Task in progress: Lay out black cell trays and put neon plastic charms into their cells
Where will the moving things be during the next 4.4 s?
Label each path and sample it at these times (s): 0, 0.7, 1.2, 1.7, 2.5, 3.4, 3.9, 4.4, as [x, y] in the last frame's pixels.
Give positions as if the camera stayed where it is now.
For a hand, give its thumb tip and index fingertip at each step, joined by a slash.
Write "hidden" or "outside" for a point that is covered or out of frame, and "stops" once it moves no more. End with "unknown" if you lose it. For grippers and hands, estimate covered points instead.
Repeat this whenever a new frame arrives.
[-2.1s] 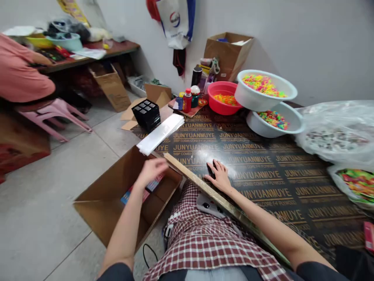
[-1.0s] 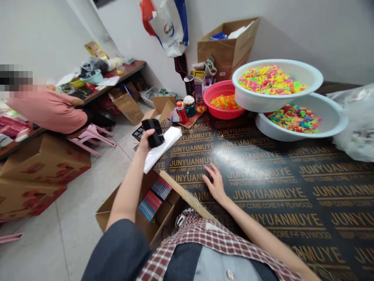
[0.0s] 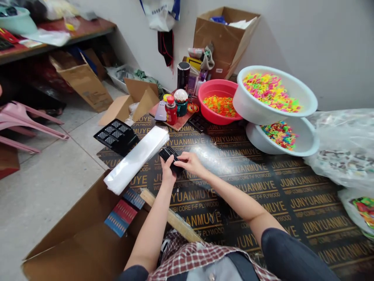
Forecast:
stack of black cell trays: [171, 159] [165, 162] [147, 184] [133, 203] [181, 180] [189, 178] [180, 180] hidden
black cell tray: hidden hidden hidden [143, 184] [151, 176] stops
left hand: [172, 154]/[167, 149] [164, 157]/[152, 152] [145, 178]/[135, 170] [130, 196]/[124, 186] [179, 174]/[179, 170] [190, 170]/[184, 167] [180, 174]/[173, 166] unknown
right hand: [173, 162]/[174, 164] [176, 149]/[175, 153] [161, 165]/[162, 171] [144, 187]/[146, 193] [214, 149]/[213, 152] [204, 154]/[205, 153] [196, 165]/[196, 165] [181, 178]/[182, 180]

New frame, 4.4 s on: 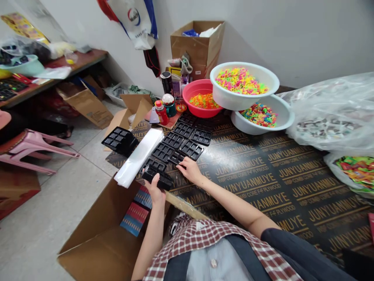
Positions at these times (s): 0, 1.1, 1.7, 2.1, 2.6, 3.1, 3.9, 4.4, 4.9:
stack of black cell trays: hidden [168, 179] [194, 181] [201, 171] [198, 169] [193, 171] [196, 181] [186, 193] [209, 192]
black cell tray: hidden hidden hidden hidden [210, 157] [218, 142] stops
right hand: [176, 165]/[177, 167] [171, 188]/[171, 184] [224, 133]/[223, 134] [203, 169]/[200, 169] [218, 158]/[216, 163] [202, 163]/[202, 163] [199, 182]/[199, 186] [191, 198]/[191, 193] [192, 207]/[193, 202]

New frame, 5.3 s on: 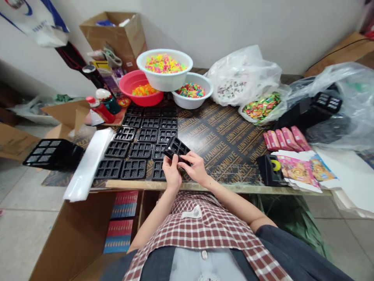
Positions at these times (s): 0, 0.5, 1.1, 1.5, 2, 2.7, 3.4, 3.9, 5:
stack of black cell trays: [177, 150] [176, 122] [179, 119] [171, 121] [159, 123] [159, 136] [154, 142] [189, 140] [201, 141]
black cell tray: hidden [190, 120] [187, 112] stops
black cell tray: hidden hidden hidden hidden hidden hidden [189, 170] [188, 160] [188, 160]
black cell tray: hidden hidden hidden hidden hidden hidden hidden [219, 151] [209, 171]
left hand: [175, 155]/[174, 156] [181, 125]/[176, 132] [179, 120]/[174, 126] [171, 120]/[166, 126] [159, 123]/[155, 131] [159, 139]/[154, 145] [154, 147]/[147, 154] [194, 146]/[187, 151] [203, 145]/[197, 149]
right hand: [177, 161]/[175, 159] [191, 124]/[188, 125] [181, 124]/[180, 126] [184, 128]/[183, 125] [192, 136]/[190, 138] [190, 155]/[189, 156] [188, 181]/[190, 179] [220, 160]/[216, 160] [242, 165]/[239, 165]

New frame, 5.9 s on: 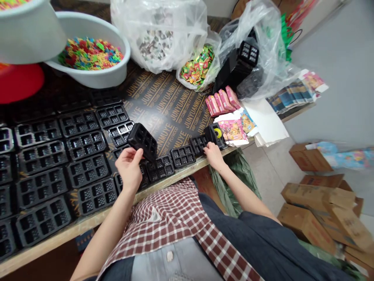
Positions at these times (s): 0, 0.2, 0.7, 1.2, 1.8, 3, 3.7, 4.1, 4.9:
stack of black cell trays: [143, 141] [139, 141] [142, 132] [80, 123] [84, 123] [126, 138] [144, 139] [140, 150] [130, 133]
left hand: [145, 147]/[138, 152] [138, 147]/[132, 152] [148, 143]/[145, 150] [74, 122]/[77, 131] [83, 124]/[84, 132] [128, 148]/[128, 153] [147, 154]/[145, 157] [127, 151]/[125, 156] [122, 138]/[119, 143]
right hand: [204, 149]/[202, 151] [209, 156]/[207, 157] [147, 145]/[145, 143] [130, 98]/[127, 97] [145, 116]/[143, 117] [138, 148]/[136, 148] [150, 159]/[148, 155] [183, 137]/[181, 139] [173, 121]/[170, 122]

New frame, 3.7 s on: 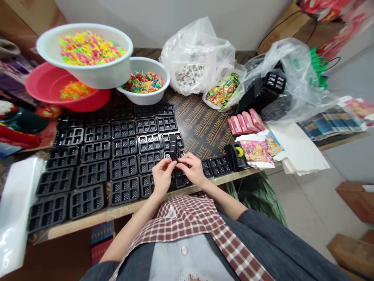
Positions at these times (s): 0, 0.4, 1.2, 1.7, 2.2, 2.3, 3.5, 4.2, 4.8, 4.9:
stack of black cell trays: [174, 147] [168, 156] [163, 140] [177, 148] [166, 129] hidden hidden hidden hidden hidden
stack of black cell trays: hidden hidden hidden hidden hidden hidden [266, 77] [190, 128] [154, 119] [154, 119]
black cell tray: hidden hidden hidden hidden hidden [182, 112] [165, 109] stops
left hand: [174, 160]/[172, 162] [159, 155]/[155, 159] [158, 144]/[154, 148] [171, 146]/[169, 151] [169, 142]/[169, 141] [180, 158]/[176, 149] [195, 142]/[192, 141] [191, 132]/[183, 134] [152, 119]/[147, 125] [152, 119]/[146, 125]
right hand: [176, 164]/[174, 161] [204, 150]/[202, 152] [196, 135]/[194, 135] [175, 138]/[176, 140] [175, 136]/[170, 133] [186, 120]/[181, 119] [264, 86]/[260, 88] [198, 133]/[201, 130] [184, 106]/[182, 107] [184, 108]/[182, 109]

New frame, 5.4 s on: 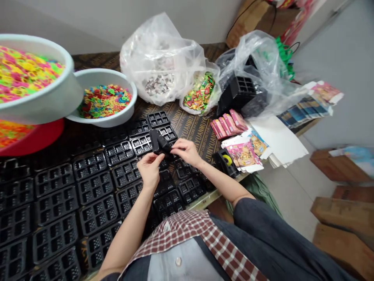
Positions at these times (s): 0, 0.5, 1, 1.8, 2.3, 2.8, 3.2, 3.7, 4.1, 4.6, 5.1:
stack of black cell trays: [161, 144] [161, 157] [174, 148] [161, 155] [177, 153] [155, 148] [158, 141] [147, 152] [146, 155] [147, 155] [145, 158]
black cell tray: hidden [200, 154] [200, 156] [198, 162] stops
left hand: [161, 152]/[156, 156] [159, 160]/[153, 164] [177, 158]/[170, 162] [159, 157]/[153, 160] [176, 157]/[170, 161] [152, 148]/[147, 154] [161, 147]/[156, 152] [143, 153]/[139, 157] [142, 155]/[138, 160] [142, 157]/[138, 162] [142, 159]/[137, 164]
right hand: [171, 147]/[170, 147] [208, 160]/[204, 161] [184, 149]/[182, 150] [193, 144]/[194, 143] [186, 156]/[185, 154] [187, 129]/[186, 130] [165, 144]/[165, 146] [179, 118]/[179, 121] [176, 118]/[173, 118] [180, 119]/[178, 121] [188, 117]/[186, 118]

